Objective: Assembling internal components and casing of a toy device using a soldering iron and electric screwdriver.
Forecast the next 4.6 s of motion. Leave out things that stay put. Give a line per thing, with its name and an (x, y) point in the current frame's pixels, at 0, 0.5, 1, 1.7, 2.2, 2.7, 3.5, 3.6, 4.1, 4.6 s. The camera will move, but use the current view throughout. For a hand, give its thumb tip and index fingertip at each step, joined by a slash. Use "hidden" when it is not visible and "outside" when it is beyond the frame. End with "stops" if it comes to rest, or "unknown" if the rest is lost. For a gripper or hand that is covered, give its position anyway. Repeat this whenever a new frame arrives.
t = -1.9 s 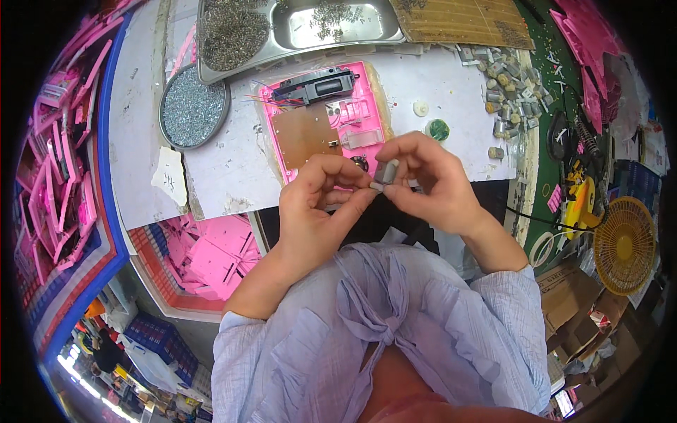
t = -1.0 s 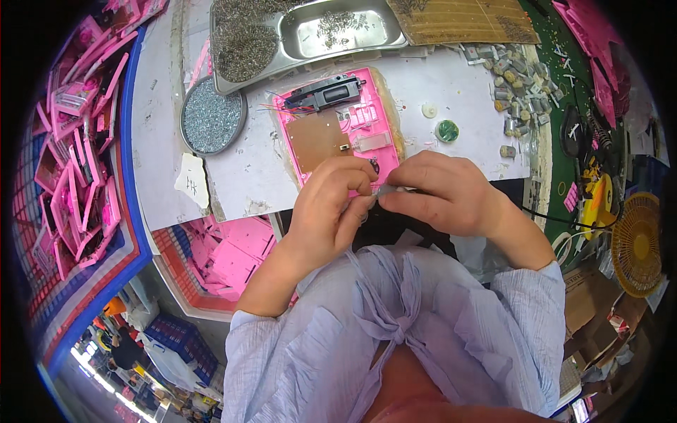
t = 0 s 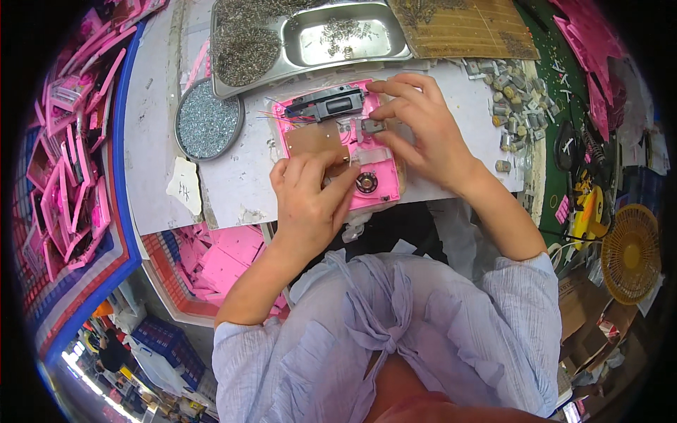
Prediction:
black soldering iron: (600, 172) (600, 172) (600, 172) (600, 172) (600, 172) (600, 172) (600, 172) (605, 179) (501, 162) (447, 159)
left hand: (348, 190)/(354, 170) (322, 168)/(318, 166) (288, 138)/(290, 138) (278, 127)/(283, 132) (334, 137)/(334, 113) (344, 120)/(347, 117) (358, 134)/(355, 127) stops
right hand: (386, 133)/(383, 116) (387, 126)/(379, 114) (329, 139)/(322, 130) (311, 147)/(306, 133) (366, 120)/(364, 110) (365, 125)/(369, 117) (603, 189)/(600, 177) (609, 188)/(605, 174) (493, 172)/(501, 157) (430, 159)/(437, 140)

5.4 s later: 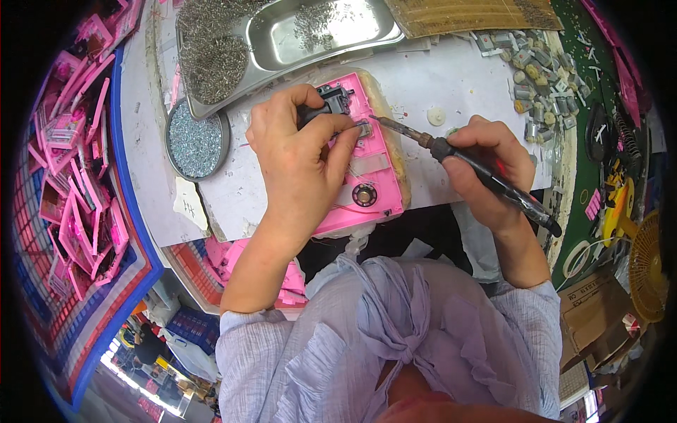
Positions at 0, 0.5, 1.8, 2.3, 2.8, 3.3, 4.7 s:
black soldering iron: (463, 163) (459, 162) (465, 177) (461, 178) (451, 193) (458, 192) (357, 106)
right hand: (442, 165)/(450, 140) (436, 165)/(445, 142) (443, 179)/(454, 154) (436, 179)/(446, 156) (429, 192)/(446, 174) (440, 190)/(457, 173) (314, 128)/(297, 85)

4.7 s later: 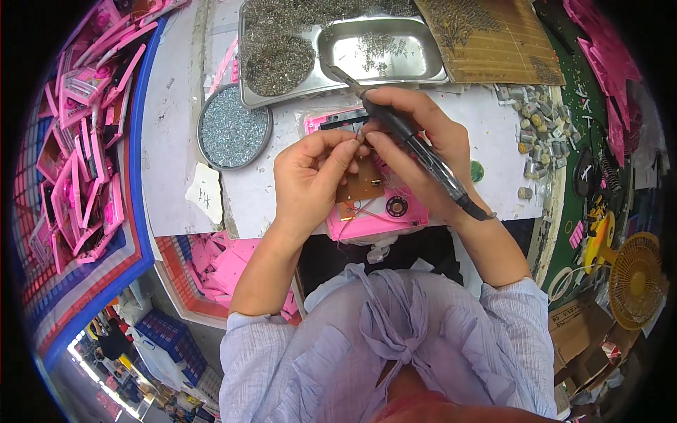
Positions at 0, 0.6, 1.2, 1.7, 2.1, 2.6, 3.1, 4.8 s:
black soldering iron: (402, 129) (396, 130) (388, 154) (471, 170) (441, 190) (436, 187) (443, 190) (451, 186)
left hand: (353, 144)/(358, 138) (353, 148)/(360, 149) (349, 148)/(347, 146) stops
right hand: (375, 138)/(373, 98) (368, 143)/(365, 98) (378, 163)/(372, 134) (449, 176)/(468, 147) (425, 196)/(436, 176) (418, 193)/(427, 176) (427, 194)/(435, 176) (432, 190)/(440, 170)

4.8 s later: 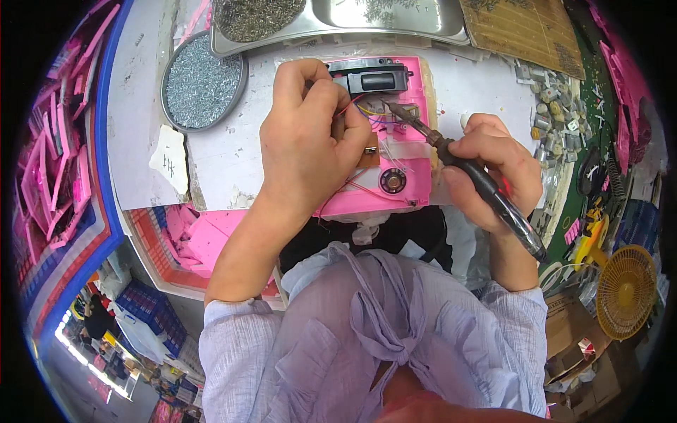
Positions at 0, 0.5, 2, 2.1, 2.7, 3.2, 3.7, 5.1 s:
black soldering iron: (465, 166) (488, 175) (465, 163) (466, 164) (502, 179) (550, 185) (478, 153) (513, 219)
right hand: (440, 168)/(456, 146) (448, 172)/(468, 150) (429, 162)/(441, 140) (428, 163)/(440, 142) (451, 172)/(469, 151) (479, 175)/(505, 147) (414, 148)/(429, 115) (481, 215)/(485, 199)

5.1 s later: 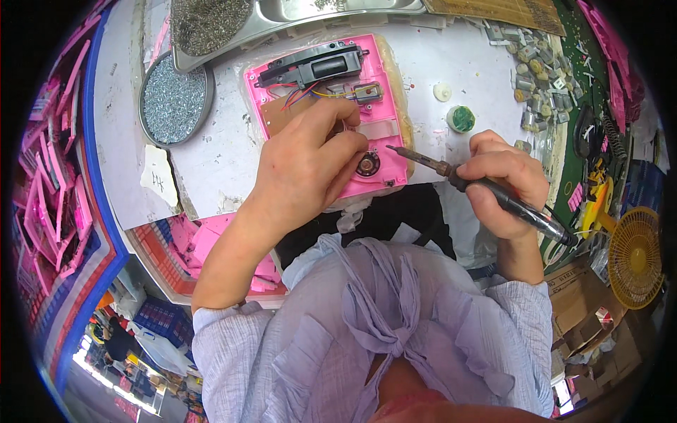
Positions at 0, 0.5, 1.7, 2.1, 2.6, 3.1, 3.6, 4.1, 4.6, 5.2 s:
black soldering iron: (474, 184) (476, 187) (463, 188) (460, 185) (605, 203) (620, 194) (621, 161) stops
left hand: (354, 156)/(358, 144) (348, 157)/(356, 144) (351, 164)/(354, 150) (351, 165)/(356, 150) (339, 150)/(348, 141) (328, 156)/(337, 146) (331, 173)/(345, 146) (346, 116)/(350, 93) (334, 113)/(334, 95) (301, 106)/(291, 96)
right hand: (465, 188)/(466, 170) (467, 190)/(469, 171) (445, 194)/(448, 176) (441, 188)/(442, 172) (613, 203)/(614, 197) (622, 164)/(620, 165) (440, 120)/(438, 107) (380, 92)/(402, 89) (392, 88)/(408, 84) (373, 113)/(373, 89)

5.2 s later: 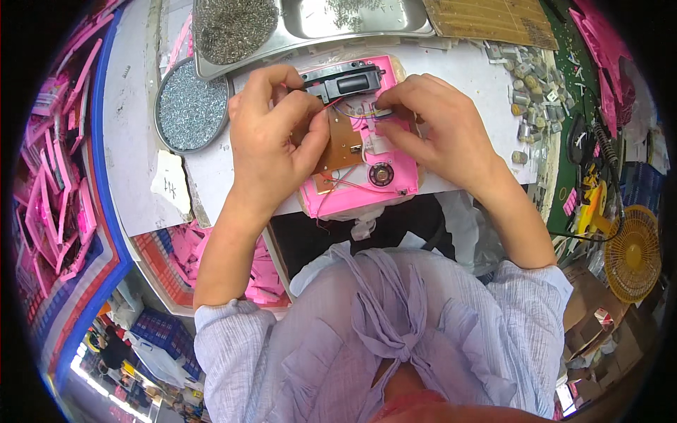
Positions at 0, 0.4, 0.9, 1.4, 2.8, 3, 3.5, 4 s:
pink plastic back cover: hidden hidden (605, 64) hidden (361, 130) (354, 133) (351, 133) (348, 135)
left hand: (322, 119)/(315, 108) (341, 119)/(343, 102) (366, 105)/(373, 95) (352, 123)/(362, 90) (339, 155)/(294, 94) (328, 158)/(288, 104) (312, 163)/(282, 120) (314, 183)/(290, 144)
right hand: (389, 127)/(389, 105) (414, 112)/(417, 87) (596, 77)/(602, 83) unknown

